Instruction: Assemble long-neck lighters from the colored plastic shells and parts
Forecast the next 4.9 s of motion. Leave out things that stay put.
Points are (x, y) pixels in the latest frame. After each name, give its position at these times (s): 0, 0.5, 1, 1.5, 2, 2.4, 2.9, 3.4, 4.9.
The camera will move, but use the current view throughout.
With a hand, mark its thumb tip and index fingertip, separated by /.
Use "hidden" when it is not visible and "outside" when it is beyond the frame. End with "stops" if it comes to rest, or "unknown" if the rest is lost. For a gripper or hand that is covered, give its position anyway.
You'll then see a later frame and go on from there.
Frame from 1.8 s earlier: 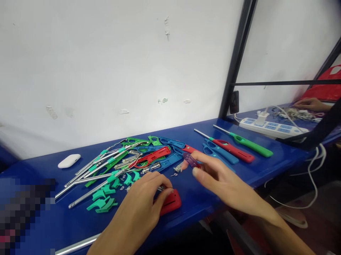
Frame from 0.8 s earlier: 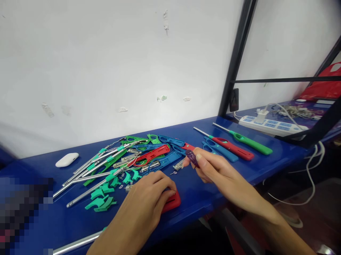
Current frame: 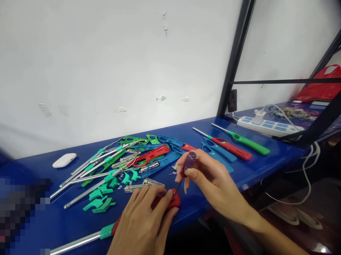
purple-handled screwdriver: (185, 171) (182, 171) (181, 172) (175, 174) (172, 178) (173, 181) (171, 180) (171, 179) (176, 181)
right hand: (183, 168)/(177, 168) (180, 165)/(176, 167) (181, 165)/(175, 167) (173, 174)/(167, 151) (171, 176)/(160, 169) (175, 175)/(160, 171) (172, 182)/(154, 168) (172, 177)/(160, 166) (179, 177)/(161, 167)

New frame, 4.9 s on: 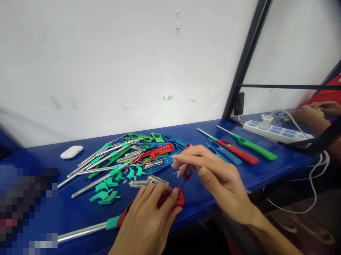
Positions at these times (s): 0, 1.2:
right hand: (188, 174)/(172, 162) (185, 170)/(176, 169)

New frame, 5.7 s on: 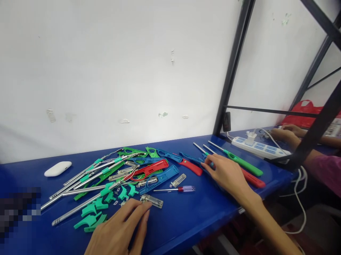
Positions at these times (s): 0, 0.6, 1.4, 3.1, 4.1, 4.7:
red plastic half shell: (151, 169) (147, 172) (155, 237) hidden (165, 223) (159, 225)
metal neck tube with green collar and wires: (90, 201) (90, 201) (89, 202) hidden (106, 247) (100, 253)
left hand: (148, 215)/(152, 206) (135, 210)/(144, 203) (93, 192)/(99, 196) unknown
right hand: (204, 162)/(208, 167) (160, 174)/(151, 165) (179, 243)/(170, 226) unknown

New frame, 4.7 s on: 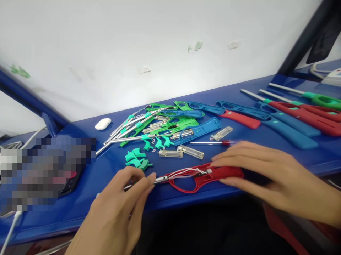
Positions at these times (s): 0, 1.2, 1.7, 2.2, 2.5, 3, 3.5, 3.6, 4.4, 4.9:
green plastic trigger: hidden hidden hidden hidden hidden (133, 163) (135, 163) (136, 164) (180, 181) (185, 180)
left hand: (146, 193)/(153, 180) (148, 192)/(157, 177) (150, 176)/(162, 164) (170, 163)/(179, 159) (167, 167)/(177, 162) (138, 161)/(137, 159) (149, 165)/(143, 165) (147, 164)/(143, 164) (169, 187)/(188, 177) (161, 184)/(183, 174)
right hand: (225, 180)/(211, 168) (223, 183)/(211, 171) (209, 174)/(203, 172) (207, 170)/(202, 172) (206, 178)/(205, 177) (208, 178)/(203, 177) (207, 180)/(203, 177) stops

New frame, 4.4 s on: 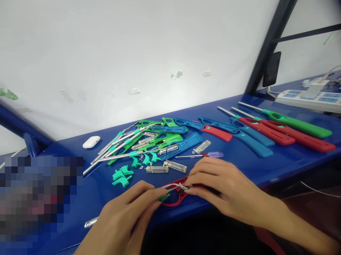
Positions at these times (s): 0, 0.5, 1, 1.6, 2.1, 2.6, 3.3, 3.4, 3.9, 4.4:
green plastic trigger: (165, 196) (170, 196) (171, 194) (176, 194) (179, 194) (179, 193) (179, 193) (179, 192) (178, 192) (176, 191)
left hand: (154, 203)/(172, 192) (147, 202)/(168, 189) (140, 205)/(165, 186) (152, 199)/(170, 193) (165, 194)/(171, 194) (165, 193)/(170, 194) (150, 200)/(173, 190) (153, 198)/(172, 191) (157, 195)/(167, 191) (156, 191)/(164, 191)
right hand: (188, 191)/(185, 190) (188, 194)/(187, 189) (188, 192)/(187, 189) (189, 194)/(188, 195) (190, 190)/(193, 191) (189, 192)/(193, 191) (187, 204)/(180, 188) (185, 205)/(177, 189) (182, 200)/(175, 192) (179, 196)/(175, 190)

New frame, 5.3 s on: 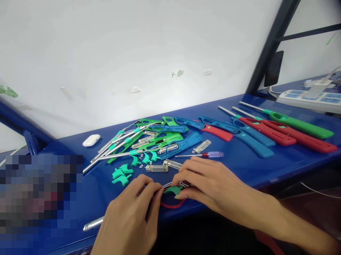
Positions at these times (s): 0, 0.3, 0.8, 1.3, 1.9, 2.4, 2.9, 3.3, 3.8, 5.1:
metal neck tube with green collar and wires: (134, 203) (134, 203) (136, 203) (136, 202) (137, 199) stops
left hand: (156, 189)/(164, 191) (155, 189)/(164, 190) (162, 194)/(166, 194) (159, 190)/(165, 190) (162, 189)/(165, 190) (163, 190)/(167, 189) (160, 187)/(165, 189) (154, 188)/(165, 188) (155, 187)/(166, 189) (158, 190)/(167, 189)
right hand: (176, 197)/(174, 190) (176, 195)/(175, 191) (193, 191)/(190, 185) (192, 188)/(189, 188) (190, 188)/(188, 185) (189, 189)/(188, 188) (187, 196)/(194, 193) (186, 198)/(190, 194) (191, 180)/(185, 190) (181, 183)/(180, 185)

